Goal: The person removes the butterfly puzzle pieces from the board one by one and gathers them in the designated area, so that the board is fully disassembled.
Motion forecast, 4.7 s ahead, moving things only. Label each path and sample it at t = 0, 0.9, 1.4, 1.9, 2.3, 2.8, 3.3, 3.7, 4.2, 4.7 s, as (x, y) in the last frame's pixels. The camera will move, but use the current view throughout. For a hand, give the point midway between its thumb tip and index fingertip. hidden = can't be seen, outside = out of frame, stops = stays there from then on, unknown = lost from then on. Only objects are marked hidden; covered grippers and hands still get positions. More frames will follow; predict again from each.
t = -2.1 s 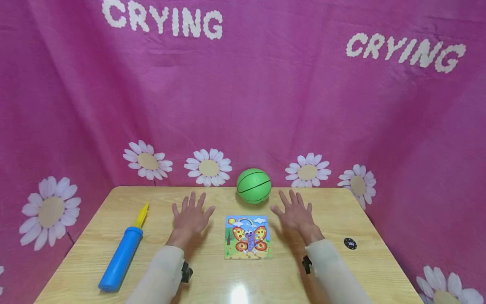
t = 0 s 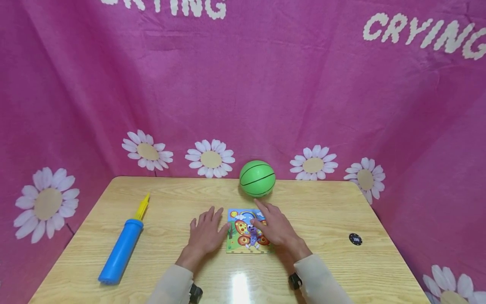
left hand: (230, 212) (237, 224) (237, 228) stops
right hand: (256, 207) (242, 216) (238, 215) (236, 215) (236, 214) (237, 215) (238, 213) (238, 212) (239, 210) (244, 208)

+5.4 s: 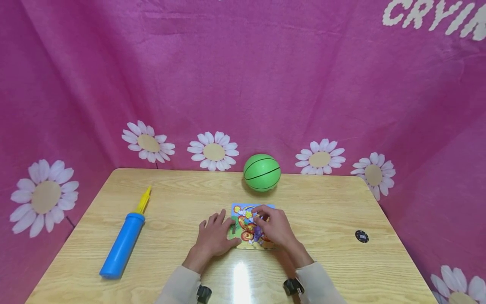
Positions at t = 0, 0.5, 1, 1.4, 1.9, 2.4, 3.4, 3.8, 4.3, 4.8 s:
puzzle piece with sun: (251, 218) (251, 237) (249, 251) (249, 258) (245, 263) stops
right hand: (255, 213) (254, 230) (253, 242) (254, 247) (252, 252) (254, 237) (252, 217) (251, 214) stops

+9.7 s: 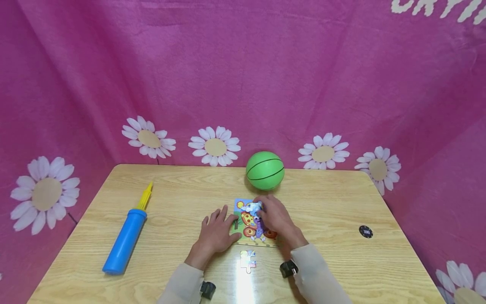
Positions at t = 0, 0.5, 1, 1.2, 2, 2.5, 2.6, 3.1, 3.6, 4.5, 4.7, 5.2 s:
puzzle piece with rainbow: (256, 207) (260, 212) (265, 225) (268, 232) (268, 255) stops
right hand: (258, 204) (264, 207) (270, 221) (272, 226) (272, 248) (271, 249) (271, 248) (275, 231) (274, 219) (267, 210) stops

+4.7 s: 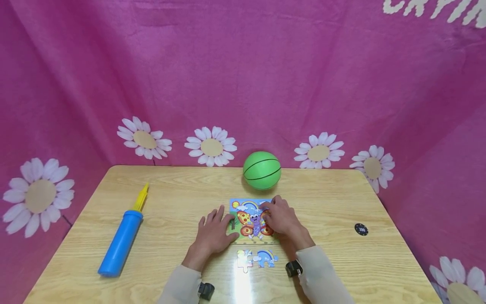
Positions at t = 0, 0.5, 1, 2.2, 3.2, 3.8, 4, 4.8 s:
puzzle piece with cloud: (265, 204) (265, 204) (267, 206) (275, 218) (289, 250) (286, 257) (284, 261) (284, 261)
right hand: (263, 210) (264, 209) (269, 203) (278, 213) (290, 244) (289, 248) (284, 239) (253, 220)

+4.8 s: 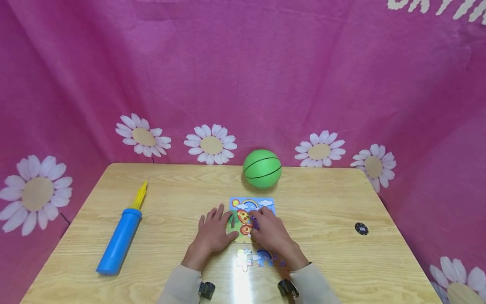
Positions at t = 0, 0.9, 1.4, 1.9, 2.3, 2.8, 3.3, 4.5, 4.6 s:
puzzle piece with tree and wing: (239, 220) (239, 220) (241, 218) (241, 218) (243, 218) (249, 227) (250, 242) (247, 276) (246, 278)
right hand: (252, 218) (246, 215) (247, 215) (248, 212) (251, 212) (258, 220) (260, 235) (254, 267) (253, 268)

